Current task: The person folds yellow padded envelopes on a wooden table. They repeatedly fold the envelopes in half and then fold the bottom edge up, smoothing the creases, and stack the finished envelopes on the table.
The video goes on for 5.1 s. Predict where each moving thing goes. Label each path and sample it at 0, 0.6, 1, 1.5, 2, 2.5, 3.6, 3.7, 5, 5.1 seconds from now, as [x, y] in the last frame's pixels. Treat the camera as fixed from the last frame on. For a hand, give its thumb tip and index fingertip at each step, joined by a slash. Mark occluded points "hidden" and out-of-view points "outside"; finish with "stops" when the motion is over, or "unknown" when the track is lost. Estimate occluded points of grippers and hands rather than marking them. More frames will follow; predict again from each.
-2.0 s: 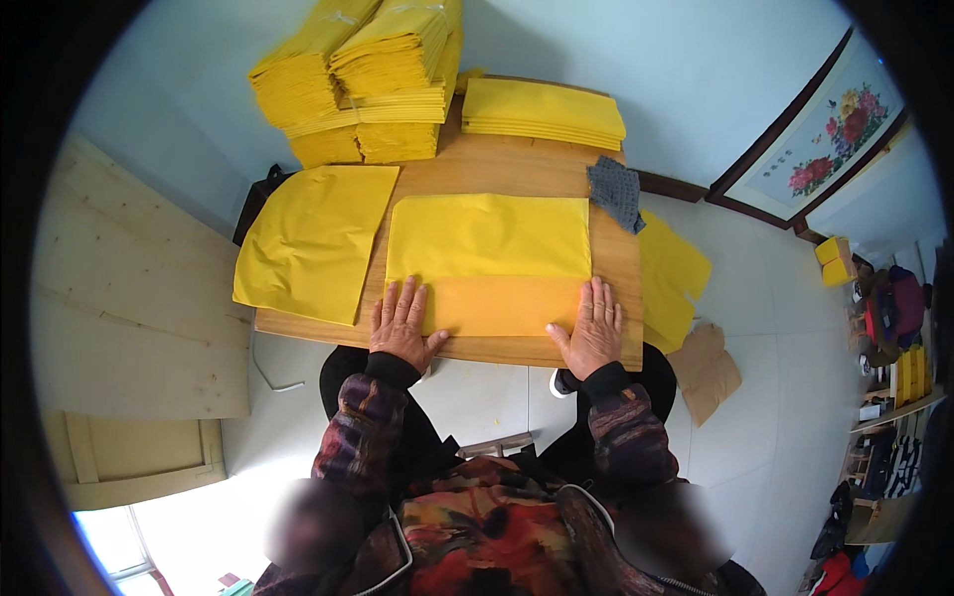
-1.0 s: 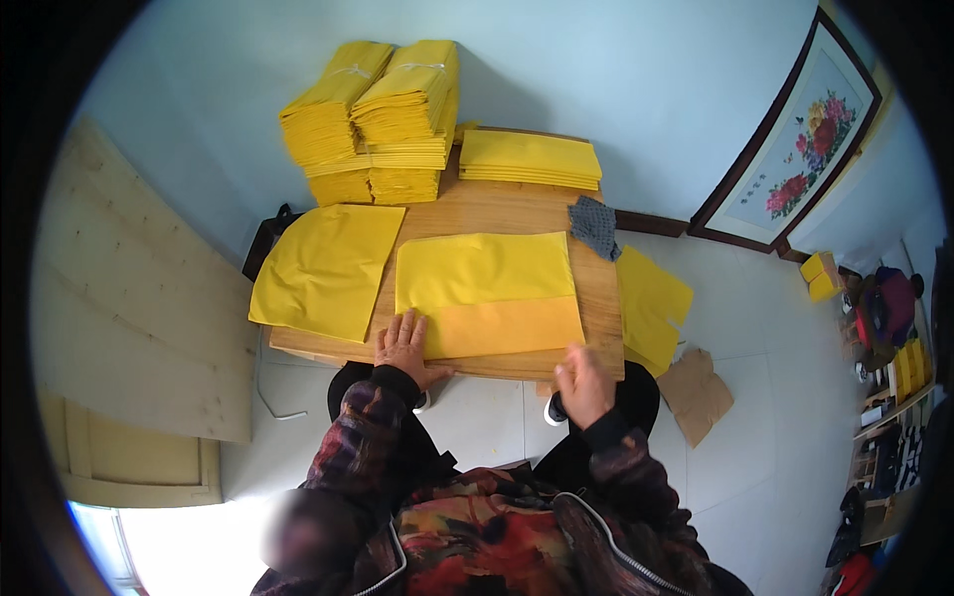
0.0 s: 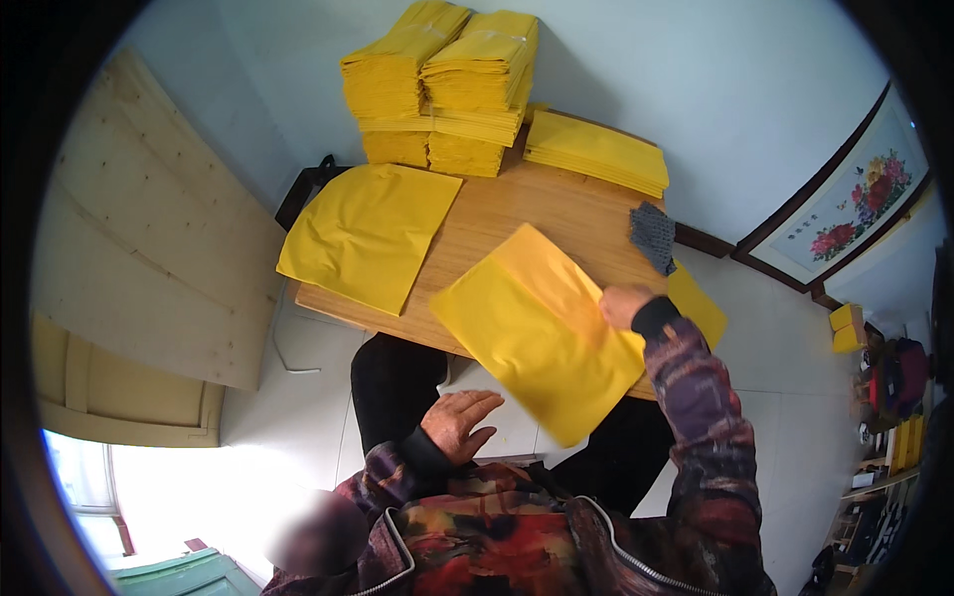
yellow and orange paper envelope bundle: [541, 331] [537, 322] [532, 329] [538, 320] [539, 332] [542, 318] stops
left hand: [490, 434]/[500, 400] [458, 368]/[481, 339] [441, 359]/[453, 345] [439, 332]/[443, 324] [526, 342]/[539, 338] [475, 332]/[483, 338] [437, 306]/[433, 286] [438, 306]/[433, 285] [444, 309]/[439, 276] [444, 310]/[439, 277]
right hand: [610, 315]/[608, 315] [599, 387]/[611, 352] [607, 415]/[609, 369] [620, 382]/[613, 373] [620, 386]/[616, 377] [624, 379]/[621, 370] [624, 351]/[628, 360] [624, 351]/[628, 360] [544, 347]/[554, 315] [545, 346]/[556, 314]

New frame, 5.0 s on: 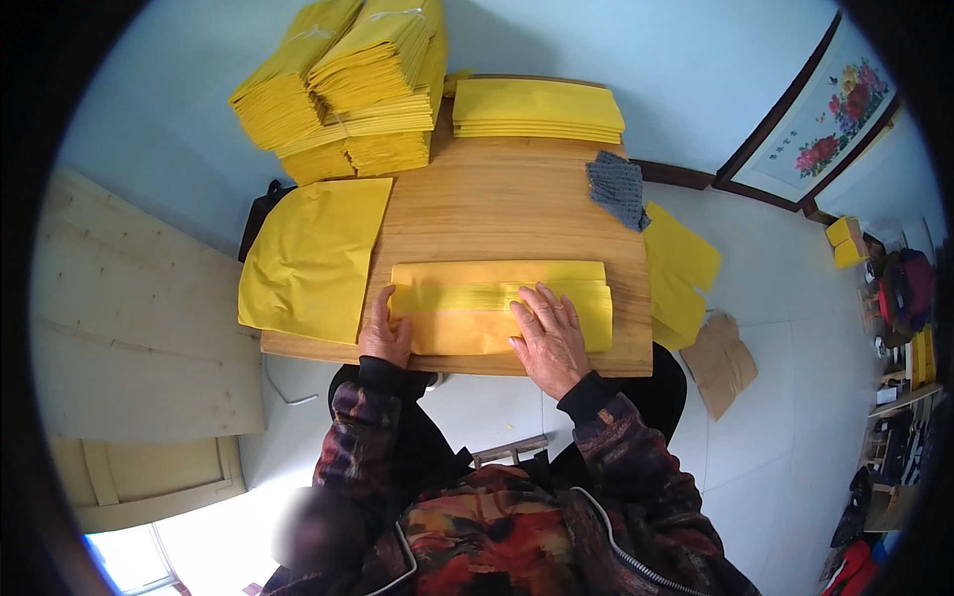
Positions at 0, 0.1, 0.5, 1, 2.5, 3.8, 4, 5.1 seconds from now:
left hand: [405, 321]/[391, 288] [406, 322]/[391, 289] [405, 320]/[391, 290] [402, 322]/[389, 291] [397, 313]/[387, 288] [404, 309]/[393, 282] [402, 308]/[391, 283] [449, 317]/[443, 276]
right hand: [515, 341]/[518, 306] [516, 340]/[519, 304] [609, 327]/[623, 311] [602, 322]/[607, 312] [601, 322]/[610, 329] [525, 338]/[534, 299] [536, 330]/[552, 287] [442, 330]/[455, 287]

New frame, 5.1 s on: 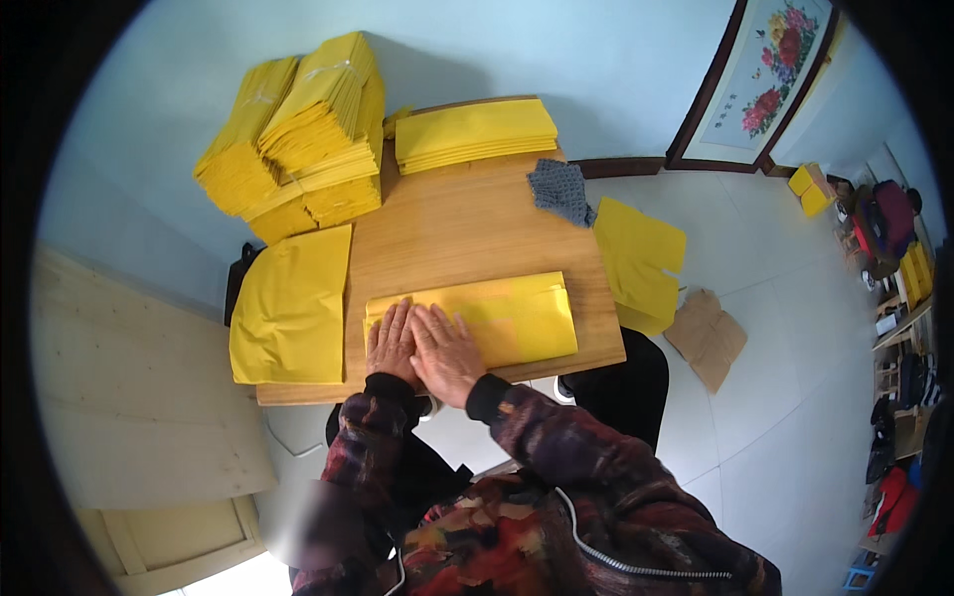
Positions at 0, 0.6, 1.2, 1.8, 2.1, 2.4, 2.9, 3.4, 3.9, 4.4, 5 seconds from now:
yellow and orange paper envelope bundle: [474, 319] [474, 319] [474, 319] [474, 319] [474, 319] [474, 319] [469, 322] [463, 360] [381, 266] [451, 280] [429, 257]
left hand: [425, 344]/[413, 307] [446, 337]/[424, 303] [404, 335]/[381, 305] stops
right hand: [419, 357]/[424, 315] [520, 332]/[546, 283] [525, 328]/[549, 281] [420, 348]/[423, 307] [495, 343]/[502, 294] [554, 333]/[564, 289] [487, 308]/[484, 271] [477, 338]/[482, 317] [454, 298]/[452, 269] [478, 312]/[475, 283] [458, 284]/[453, 270]

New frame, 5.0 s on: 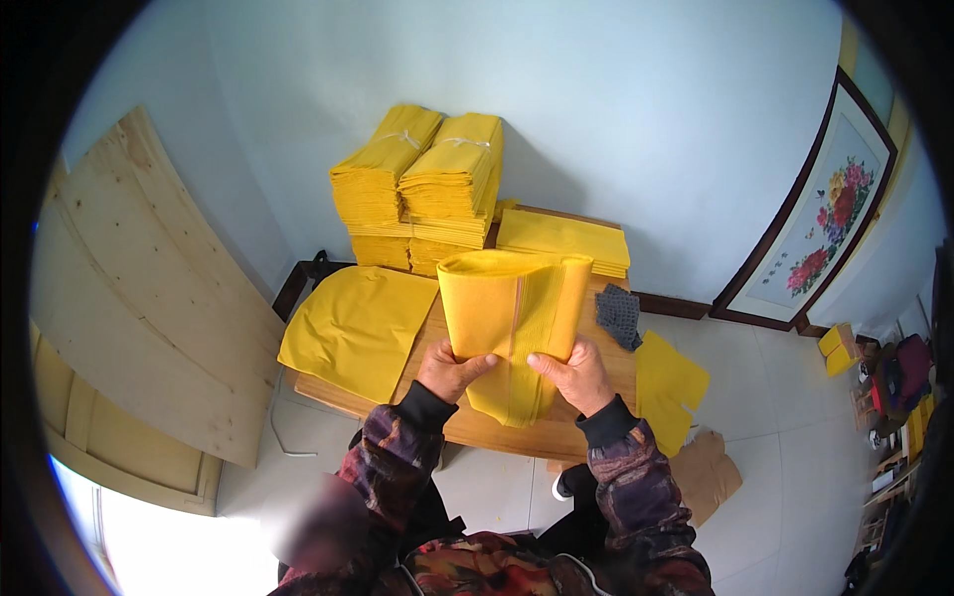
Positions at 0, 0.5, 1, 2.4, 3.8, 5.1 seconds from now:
yellow and orange paper envelope bundle: [514, 331] [476, 332] [496, 404] [503, 422] [508, 423] [512, 424]
left hand: [492, 359]/[496, 344] [463, 347]/[466, 334] [472, 440]/[482, 439] [412, 427]/[403, 407] [421, 399]/[410, 395] [431, 395]/[421, 388]
right hand: [530, 359]/[529, 348] [539, 387]/[540, 368] [577, 384]/[584, 375] [591, 468]/[601, 452] [602, 424]/[606, 430] [604, 426]/[608, 432]

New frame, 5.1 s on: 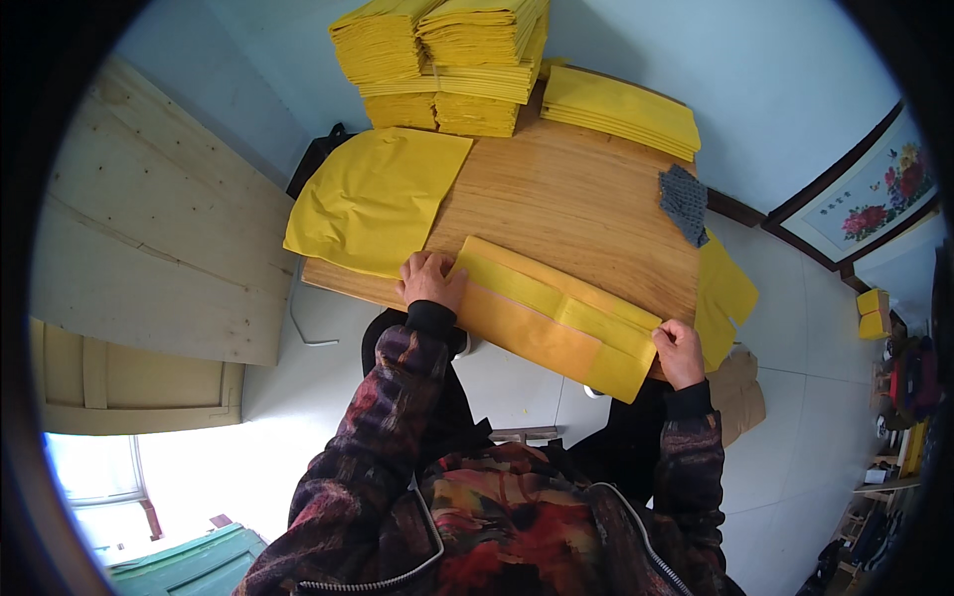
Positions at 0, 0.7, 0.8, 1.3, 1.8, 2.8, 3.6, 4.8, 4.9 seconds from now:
yellow and orange paper envelope bundle: [555, 316] [555, 315] [554, 315] [551, 316] [552, 317] [547, 305] [549, 288] [529, 208] [535, 199]
left hand: [460, 275]/[449, 267] [452, 271]/[448, 270] [452, 271]/[447, 270] [444, 270]/[440, 268] [446, 270]/[439, 262] [451, 271]/[450, 264] [525, 359]/[531, 356] [509, 276]/[516, 258] [511, 260]/[517, 240]
right hand: [656, 331]/[659, 338] [656, 331]/[659, 339] [656, 330]/[659, 338] [652, 329]/[655, 335] [643, 350]/[651, 339] [569, 328]/[582, 287] [599, 264]/[603, 248] [586, 250]/[588, 236] [598, 240]/[601, 223]

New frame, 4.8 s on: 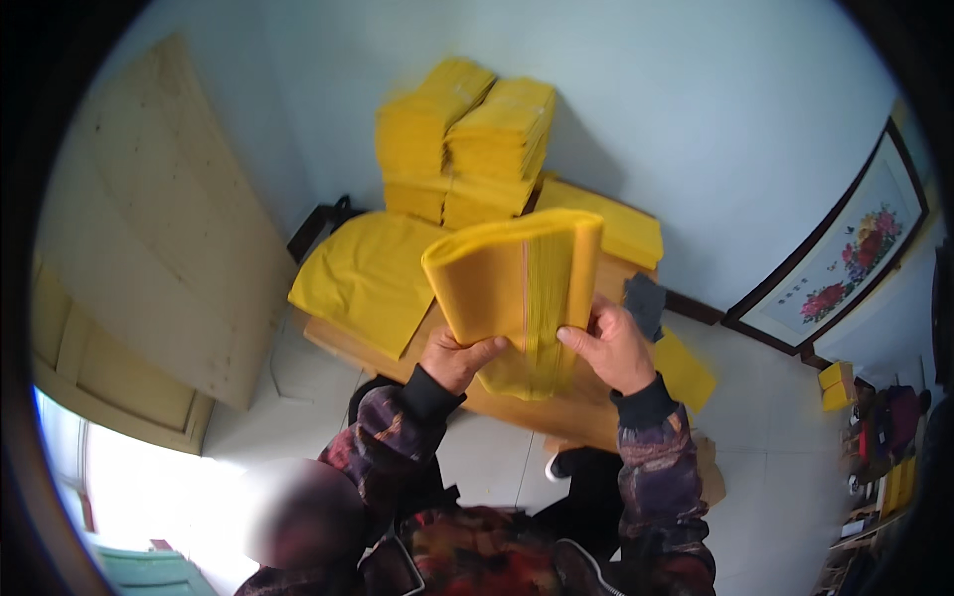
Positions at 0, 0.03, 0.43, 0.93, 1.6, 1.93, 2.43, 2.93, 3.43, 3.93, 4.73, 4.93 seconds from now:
yellow and orange paper envelope bundle: [517, 301] [523, 294] [539, 337] [541, 293] [546, 309] [546, 314] [547, 305] [531, 301] [516, 353] [510, 409] [500, 401] [497, 395]
left hand: [496, 354]/[502, 340] [499, 341]/[506, 325] [513, 341]/[515, 319] [515, 299]/[521, 291] [520, 317]/[522, 288] [513, 312]/[520, 297] [513, 305]/[518, 288] [491, 296]/[500, 284] [478, 373]/[470, 303] [496, 375]/[498, 367] [472, 371]/[487, 382] [479, 377]/[492, 383]
right hand: [559, 337]/[561, 327] [569, 328]/[572, 316] [556, 349]/[558, 325] [563, 328]/[560, 314] [552, 350]/[552, 314] [556, 339]/[553, 318] [556, 338]/[555, 311] [549, 357]/[558, 327] [567, 345]/[562, 329] [525, 339]/[519, 325] [536, 444]/[538, 415] [496, 441]/[496, 416]

